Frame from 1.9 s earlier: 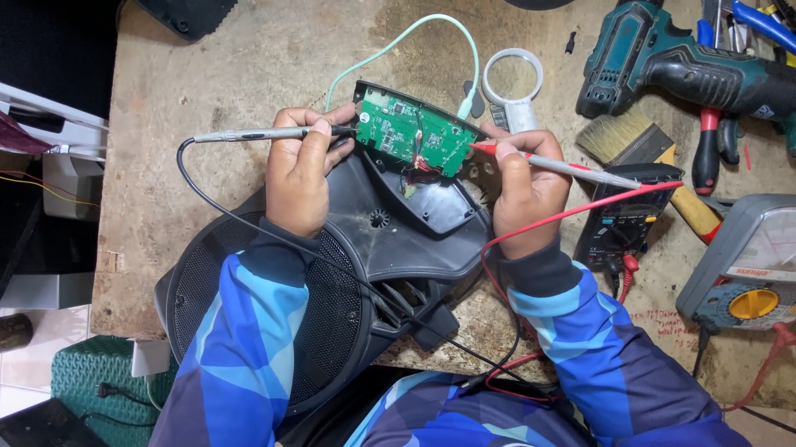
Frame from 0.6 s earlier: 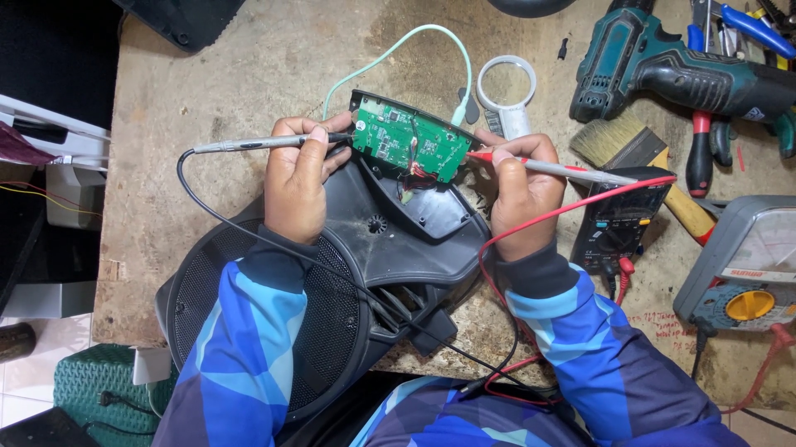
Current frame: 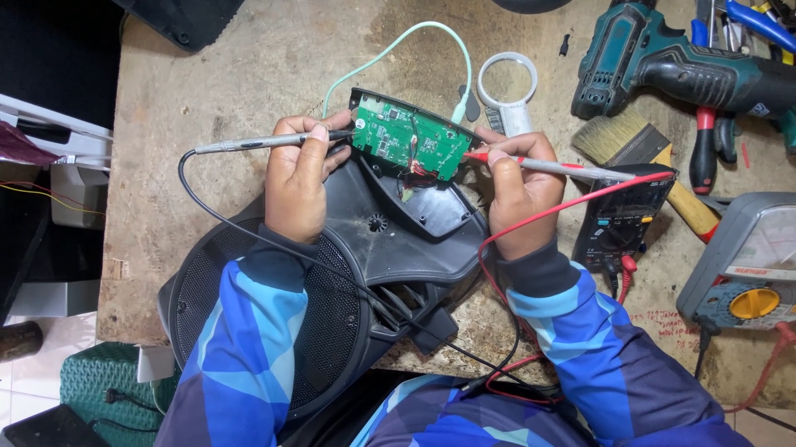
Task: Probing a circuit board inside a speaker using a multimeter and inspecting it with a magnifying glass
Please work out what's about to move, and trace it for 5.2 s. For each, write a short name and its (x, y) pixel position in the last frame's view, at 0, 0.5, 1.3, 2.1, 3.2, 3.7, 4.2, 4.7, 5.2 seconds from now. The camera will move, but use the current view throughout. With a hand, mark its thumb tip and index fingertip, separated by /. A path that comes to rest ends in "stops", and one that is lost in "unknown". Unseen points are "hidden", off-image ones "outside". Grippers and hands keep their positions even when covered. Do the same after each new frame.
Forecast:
grey multimeter probe with red tip: (550, 166) (550, 166) (515, 145) (546, 241) (545, 240) (545, 242) (541, 246) (535, 250) (534, 251)
white magnifying glass: (510, 96) (510, 96) (508, 95) (483, 186) (483, 184) (482, 188) (480, 191) (472, 197) (470, 199)
right hand: (494, 152)/(489, 156) (493, 151)/(487, 155) (505, 133)/(529, 112) (492, 219)/(529, 210) (489, 226)/(539, 209) (488, 230)/(539, 211) (485, 233)/(535, 215) (480, 238)/(526, 219) (479, 238)/(524, 222)

